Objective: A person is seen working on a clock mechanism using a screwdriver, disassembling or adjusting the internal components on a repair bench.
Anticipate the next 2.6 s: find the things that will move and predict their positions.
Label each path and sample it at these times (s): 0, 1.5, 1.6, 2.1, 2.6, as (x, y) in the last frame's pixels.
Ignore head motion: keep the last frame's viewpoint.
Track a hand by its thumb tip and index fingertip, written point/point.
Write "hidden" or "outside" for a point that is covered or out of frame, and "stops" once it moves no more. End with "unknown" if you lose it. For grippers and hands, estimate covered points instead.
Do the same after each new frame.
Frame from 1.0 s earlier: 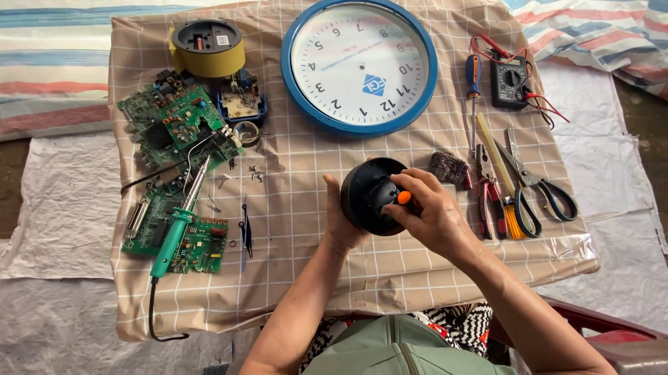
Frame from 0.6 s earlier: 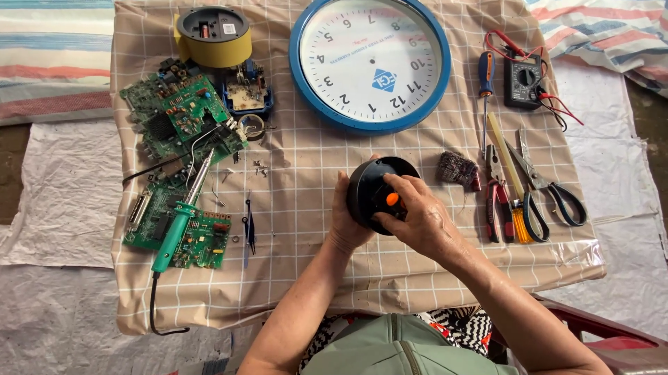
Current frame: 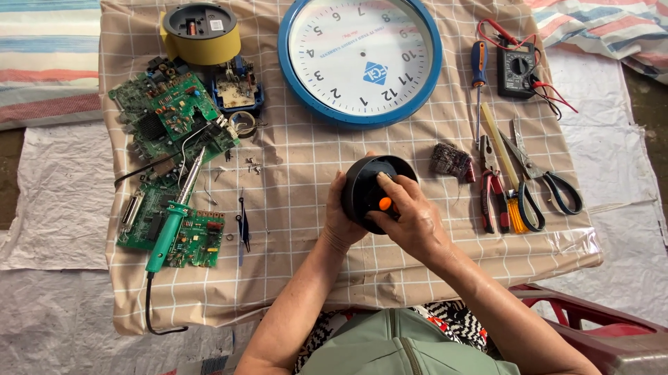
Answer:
orange and black screwdriver: (385, 205) (444, 222) (451, 221) (457, 211) (463, 201)
right hand: (373, 216)/(380, 176) (435, 172)/(435, 173) (441, 175)/(446, 169) (431, 178)/(441, 160) (423, 198)/(416, 189)

